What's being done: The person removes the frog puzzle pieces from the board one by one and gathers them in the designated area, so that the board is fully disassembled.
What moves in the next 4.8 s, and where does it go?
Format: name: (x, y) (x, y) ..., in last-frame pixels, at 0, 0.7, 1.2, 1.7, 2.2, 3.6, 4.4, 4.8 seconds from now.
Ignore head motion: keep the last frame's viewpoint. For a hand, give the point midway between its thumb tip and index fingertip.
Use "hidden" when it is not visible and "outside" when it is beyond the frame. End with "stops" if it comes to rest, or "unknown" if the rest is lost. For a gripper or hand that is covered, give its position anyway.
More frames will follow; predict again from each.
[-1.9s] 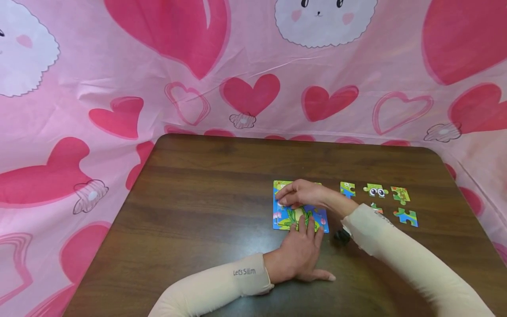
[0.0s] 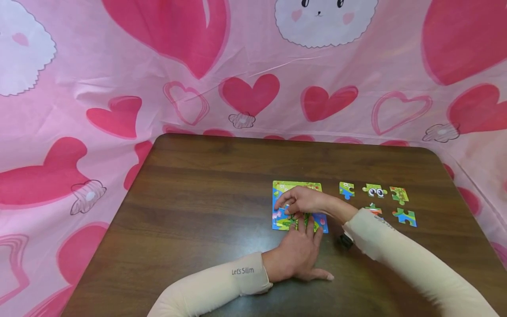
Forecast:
blue puzzle corner piece with pink lotus: (282, 217) (305, 187) (328, 183) (344, 188) (354, 203) (362, 234) (355, 244) (353, 244)
left hand: (329, 254) (328, 250) (325, 248) (324, 248) (324, 250) (319, 245) stops
right hand: (281, 212) (303, 183) (325, 175) (342, 179) (352, 192) (360, 225) (359, 230) (367, 212)

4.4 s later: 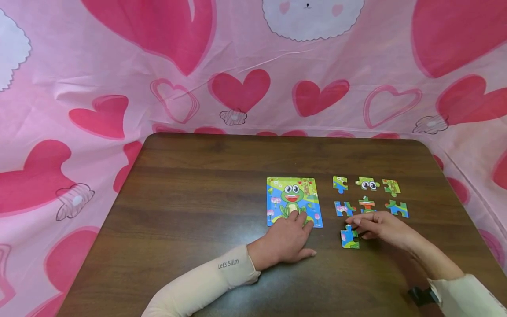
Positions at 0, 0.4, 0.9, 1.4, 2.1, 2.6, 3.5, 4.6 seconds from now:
right hand: (353, 224) (360, 206) (347, 191) (325, 184) (302, 186) (295, 189) (287, 196) (288, 204)

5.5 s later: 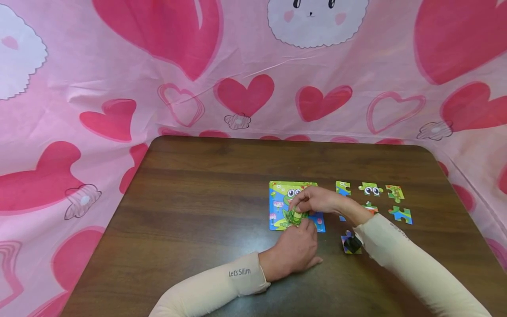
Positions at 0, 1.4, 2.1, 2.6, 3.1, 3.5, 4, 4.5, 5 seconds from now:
green frog belly puzzle piece: (295, 217) (336, 204) (364, 216) (377, 229) (383, 242) stops
right hand: (294, 211) (331, 196) (361, 208) (374, 222) (380, 235) (379, 237) (385, 231) (387, 230) (386, 216)

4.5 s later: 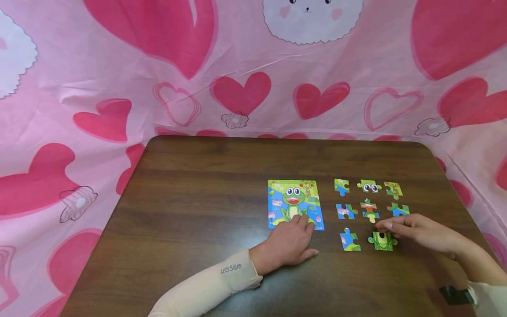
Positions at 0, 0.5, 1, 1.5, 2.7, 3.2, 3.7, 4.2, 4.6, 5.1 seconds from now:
left hand: (315, 243) (315, 243) (315, 243) (315, 244) (287, 214) (286, 215) unknown
right hand: (386, 228) (385, 213) (370, 203) (349, 197) (322, 194) (309, 198) (307, 203) (305, 208) stops

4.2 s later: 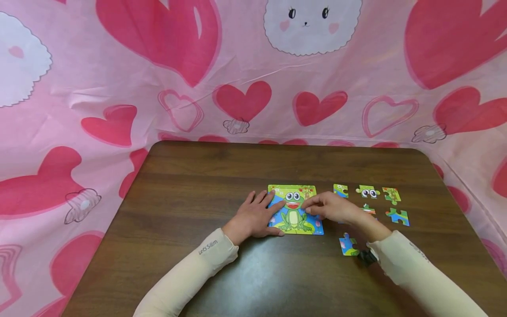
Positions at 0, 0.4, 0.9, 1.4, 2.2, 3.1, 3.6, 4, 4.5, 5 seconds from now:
blue puzzle corner piece with lily pad edge: (314, 225) (314, 225) (313, 225) (313, 224) (331, 207) (395, 214) (414, 229) (421, 244) (418, 250) (412, 250)
right hand: (304, 211) (305, 211) (307, 212) (305, 213) (330, 198) (397, 202) (416, 217) (417, 229) (412, 237) (414, 232)

